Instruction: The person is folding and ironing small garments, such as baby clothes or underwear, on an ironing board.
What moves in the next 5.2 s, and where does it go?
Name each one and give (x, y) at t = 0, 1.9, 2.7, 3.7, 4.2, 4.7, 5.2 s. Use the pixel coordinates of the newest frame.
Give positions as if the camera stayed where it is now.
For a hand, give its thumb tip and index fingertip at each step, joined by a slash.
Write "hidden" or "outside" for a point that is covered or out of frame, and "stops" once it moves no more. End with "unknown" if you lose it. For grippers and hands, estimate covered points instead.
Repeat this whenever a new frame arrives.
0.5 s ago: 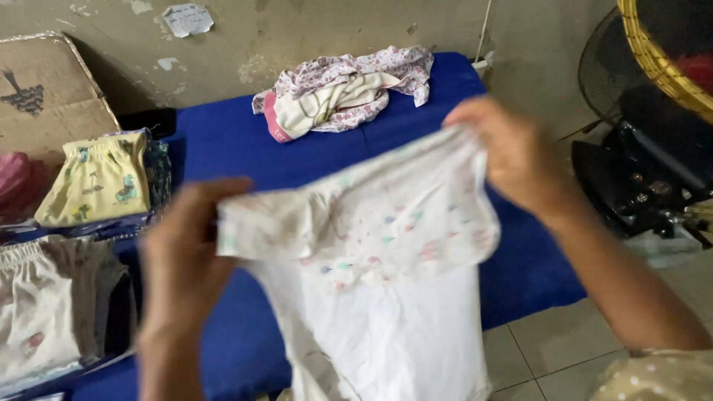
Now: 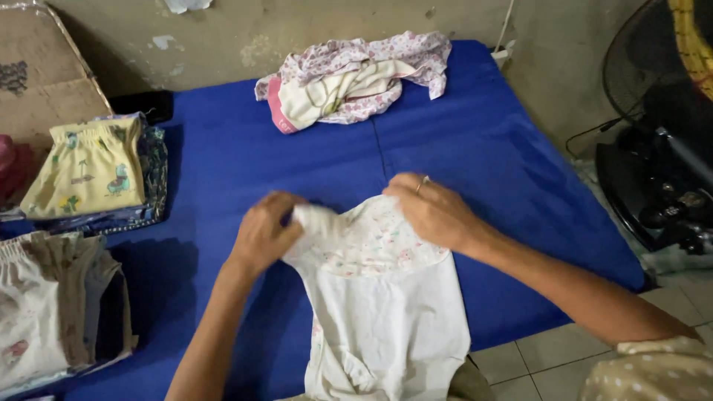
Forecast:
white printed baby shirt: (384, 295) (379, 300) (376, 298) (376, 298) (376, 298) (367, 271) (344, 237)
black steam iron with yellow hose: (657, 189) (655, 199) (331, 225) (402, 249) (523, 158) stops
left hand: (306, 221)/(304, 202) (328, 235)/(326, 204) (202, 200)/(194, 172) (221, 201)/(224, 187) (275, 225)/(265, 206) (251, 180)/(248, 180) (289, 292)/(307, 274)
right hand: (400, 202)/(387, 193) (658, 163)/(678, 145) (275, 210)/(309, 192) (354, 238)/(376, 211) (491, 118)/(512, 84) (411, 154)/(412, 148) (426, 270)/(416, 275)

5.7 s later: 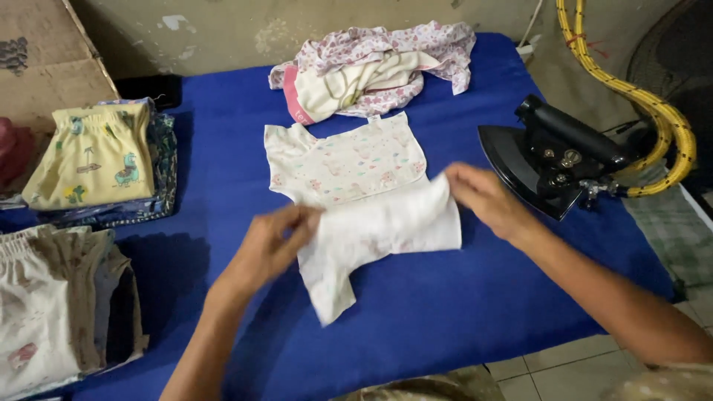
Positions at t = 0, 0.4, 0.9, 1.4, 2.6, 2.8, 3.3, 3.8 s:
left hand: (317, 225)/(324, 218) (313, 272)/(335, 228) (326, 293)/(344, 287) (316, 307)/(331, 304) (343, 270)/(351, 235) (328, 205)/(330, 183) (327, 206)/(331, 194) (327, 216)/(329, 215)
right hand: (446, 179)/(436, 184) (439, 226)/(428, 210) (453, 241)/(459, 231) (461, 238)/(477, 243) (409, 218)/(392, 197) (425, 187)/(421, 178) (423, 184)/(422, 169) (433, 194)/(426, 193)

